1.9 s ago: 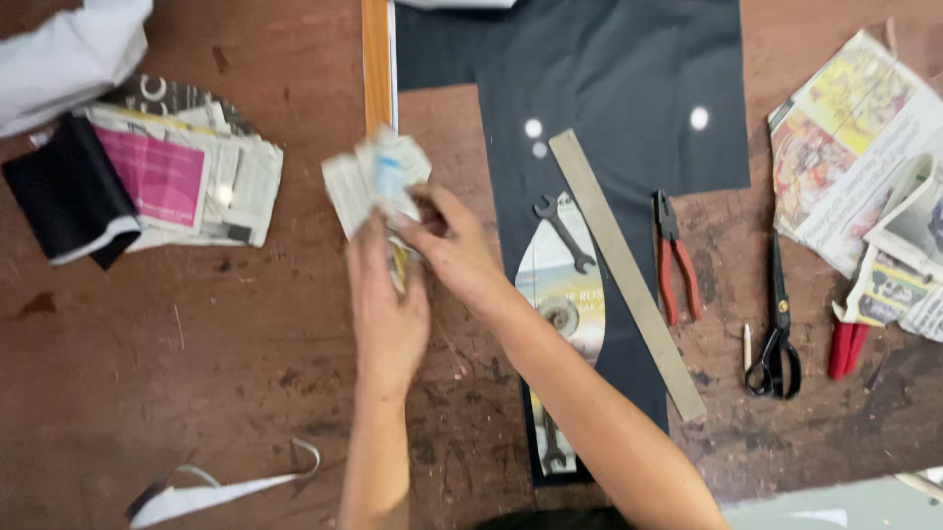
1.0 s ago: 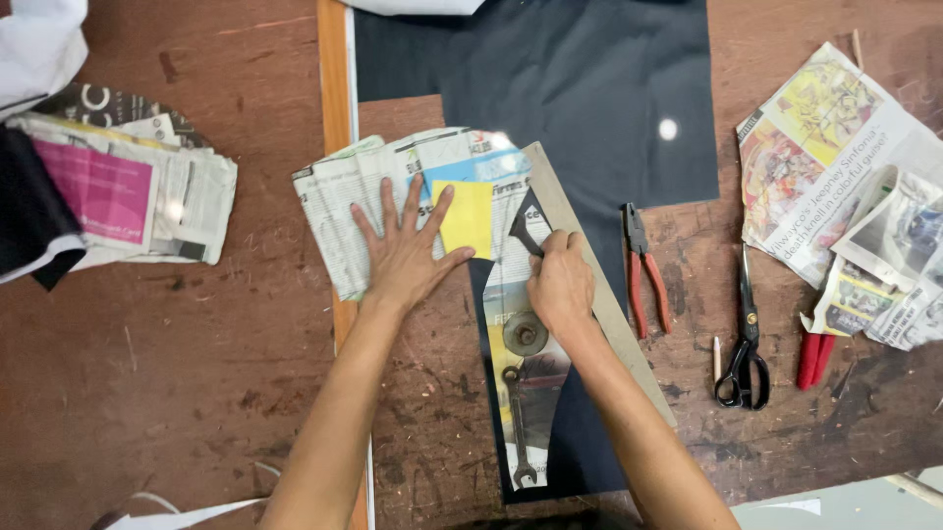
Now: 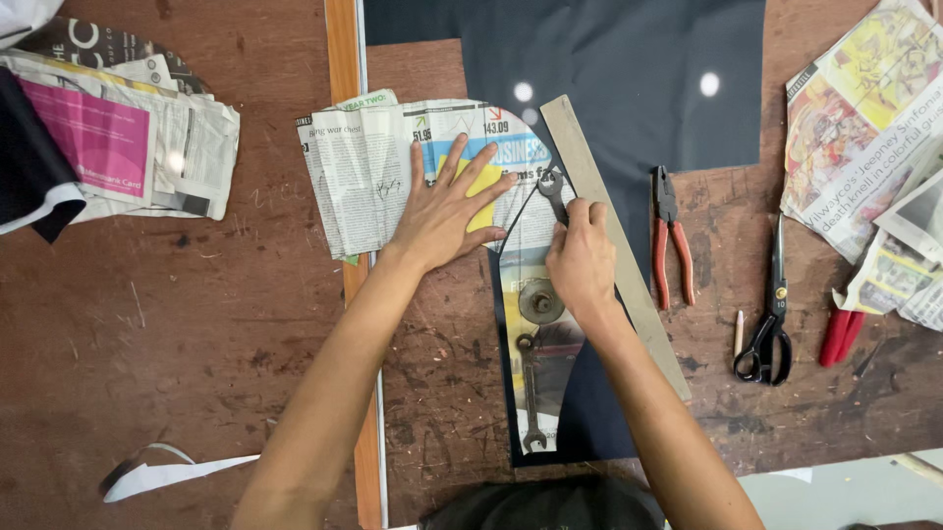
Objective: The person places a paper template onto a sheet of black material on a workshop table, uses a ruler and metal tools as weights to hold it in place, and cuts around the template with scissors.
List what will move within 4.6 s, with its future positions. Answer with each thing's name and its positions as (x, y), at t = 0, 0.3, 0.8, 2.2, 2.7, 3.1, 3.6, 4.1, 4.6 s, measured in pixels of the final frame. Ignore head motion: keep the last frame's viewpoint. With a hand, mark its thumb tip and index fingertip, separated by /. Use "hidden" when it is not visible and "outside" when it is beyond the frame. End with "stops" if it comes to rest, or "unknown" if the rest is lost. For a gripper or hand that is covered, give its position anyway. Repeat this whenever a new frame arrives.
dark open-ended wrench: (561, 212) (561, 208) (557, 207) (550, 195) (549, 193) (546, 192) (550, 207) (541, 209) (540, 196)
left hand: (509, 240)/(515, 178) (514, 247)/(521, 184) (509, 251)/(523, 185) (510, 247)/(516, 183) (507, 250)/(515, 184) (505, 250)/(522, 190) stops
right hand: (559, 226)/(571, 210) (556, 222)/(568, 208) (555, 221)/(566, 205) (536, 197)/(540, 162) (536, 196)/(540, 160) (532, 198)/(536, 161) (548, 220)/(567, 205) (543, 217)/(554, 212) (538, 210)/(549, 198)

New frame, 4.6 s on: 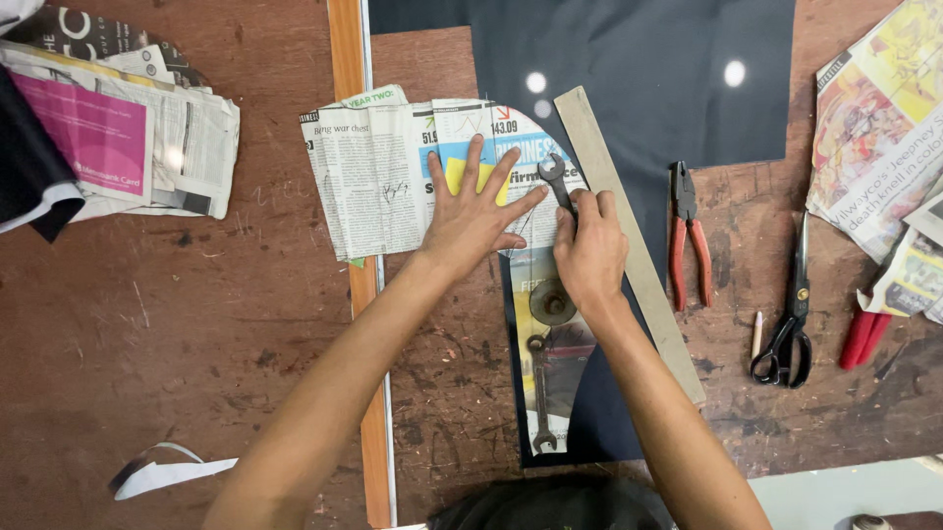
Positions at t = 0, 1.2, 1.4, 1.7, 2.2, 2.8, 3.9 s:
left hand: (521, 252)/(546, 192) (522, 255)/(541, 193) (520, 255)/(540, 192) (519, 256)/(539, 193) (521, 257)/(531, 184) (521, 256)/(528, 181) (521, 260)/(520, 178)
right hand: (562, 212)/(573, 199) (533, 253)/(542, 215) (532, 253)/(540, 214) (532, 252)/(540, 212) (601, 195)/(579, 153) (610, 200)/(575, 156) (591, 188)/(572, 155)

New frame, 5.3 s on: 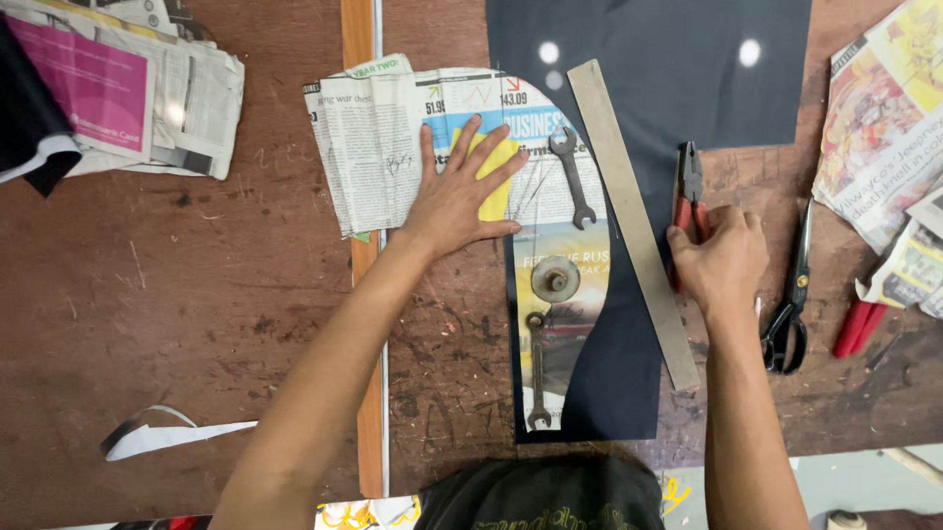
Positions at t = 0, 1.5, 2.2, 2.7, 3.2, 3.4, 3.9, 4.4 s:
red-handled pliers: (690, 206) (537, 164) stops
flat beige ruler: (634, 225) (627, 195) (671, 256) stops
sheet of black material: (645, 91) (645, 91) (645, 91) (632, 340) (625, 345) (629, 346) (629, 348) (644, 352)
left hand: (519, 239)/(526, 158) (521, 241)/(499, 160) (523, 426)/(532, 394) (510, 473)/(514, 459) (508, 464)/(517, 455) (513, 462)/(516, 451) (518, 475)/(522, 452) (506, 468)/(526, 447)
right hand: (675, 233)/(712, 226) (654, 313)/(699, 294) (570, 449)/(566, 420) (638, 451)/(668, 448) (632, 455)/(665, 441) (632, 453)/(663, 439) (638, 455)/(670, 444) (571, 485)/(568, 459)

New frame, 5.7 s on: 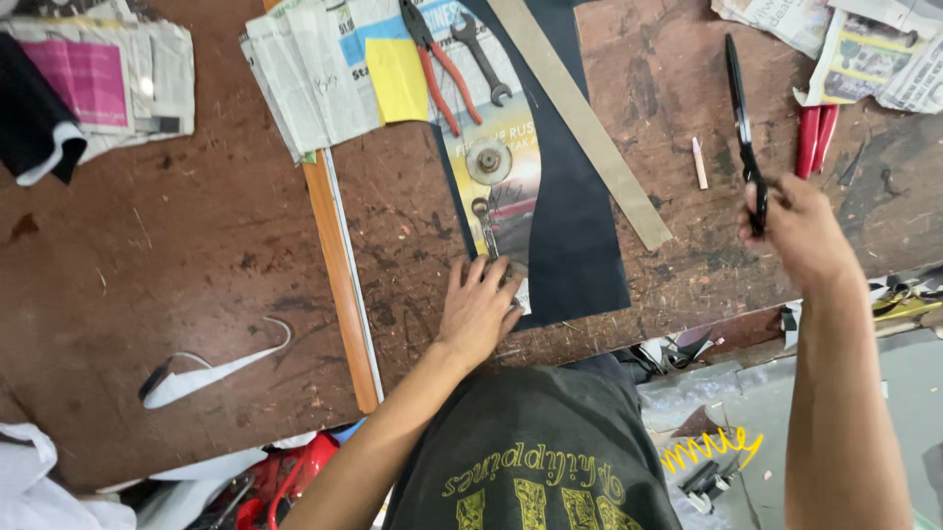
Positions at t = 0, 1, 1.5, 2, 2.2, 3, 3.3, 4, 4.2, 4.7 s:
flat beige ruler: (572, 106) (559, 109) (634, 198) stops
large black scissors: (746, 144) (633, 281) (623, 318) (566, 433) (553, 431) (542, 413) (539, 409) (527, 389) (526, 384) (518, 371)
left hand: (518, 311)/(518, 271) (606, 151)/(593, 88) (536, 179)/(545, 151) (500, 348)/(501, 307) (495, 363)/(500, 317) (494, 366)/(498, 320) (493, 365)/(498, 320) (493, 361)/(498, 314) stops
right hand: (750, 191)/(746, 197) (638, 337)/(624, 324) (628, 378)/(618, 358) (587, 505)/(576, 478) (565, 493)/(558, 469) (550, 480)/(550, 453) (547, 473)/(548, 448) (533, 454)/(533, 431) (530, 448)/(529, 425) (518, 436)/(516, 417)

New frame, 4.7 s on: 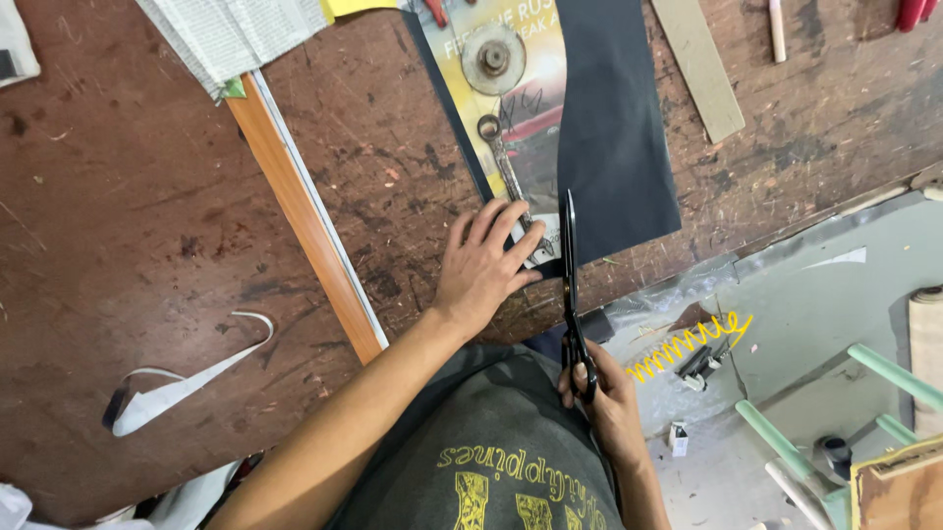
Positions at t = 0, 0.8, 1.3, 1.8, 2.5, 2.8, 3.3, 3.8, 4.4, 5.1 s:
large black scissors: (570, 291) (569, 262) (570, 241) (567, 228) (570, 202) (570, 197) (584, 184) (594, 162) (598, 156) (609, 126)
right hand: (576, 362)/(565, 339) (574, 336)/(564, 313) (573, 318)/(562, 297) (570, 301)/(555, 281) (575, 279)/(561, 260) (578, 269)/(564, 252) (593, 253)/(578, 238) (607, 237)/(594, 221) (619, 228)/(606, 212) (639, 200)/(622, 187)

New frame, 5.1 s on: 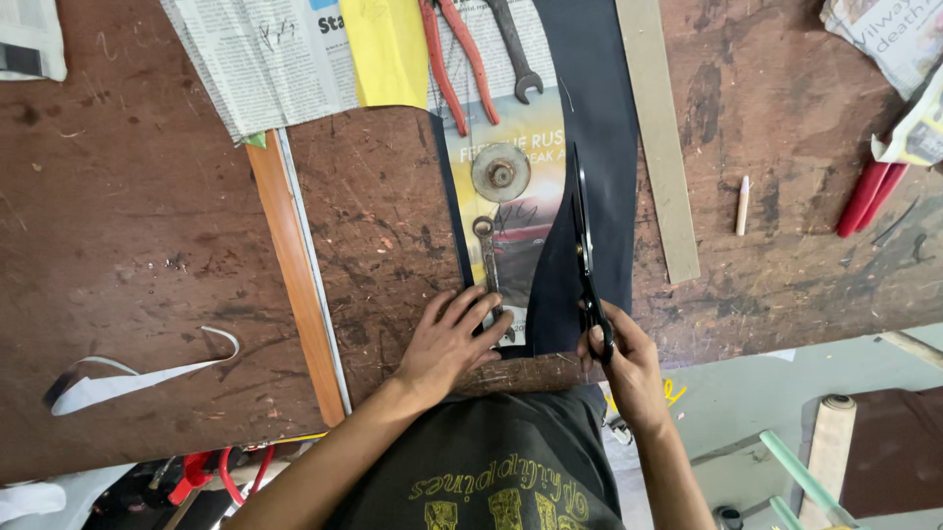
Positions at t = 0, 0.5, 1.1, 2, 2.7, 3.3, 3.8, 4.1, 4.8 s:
large black scissors: (584, 250) (587, 235) (584, 224) (588, 188) (589, 159) (588, 138) (589, 120) (588, 103) (584, 72)
left hand: (496, 359)/(509, 317) (500, 365)/(508, 318) (475, 66)/(476, 41) (480, 58)/(472, 29) (474, 57)/(468, 28) (472, 67)/(464, 37) (472, 72)/(465, 43) stops
right hand: (593, 328)/(582, 304) (598, 312)/(587, 289) (596, 299)/(589, 274) (610, 260)/(598, 239) (615, 228)/(602, 209) (621, 206)/(607, 189) (628, 189)/(613, 173) (632, 169)/(616, 156) (633, 135)/(618, 125)

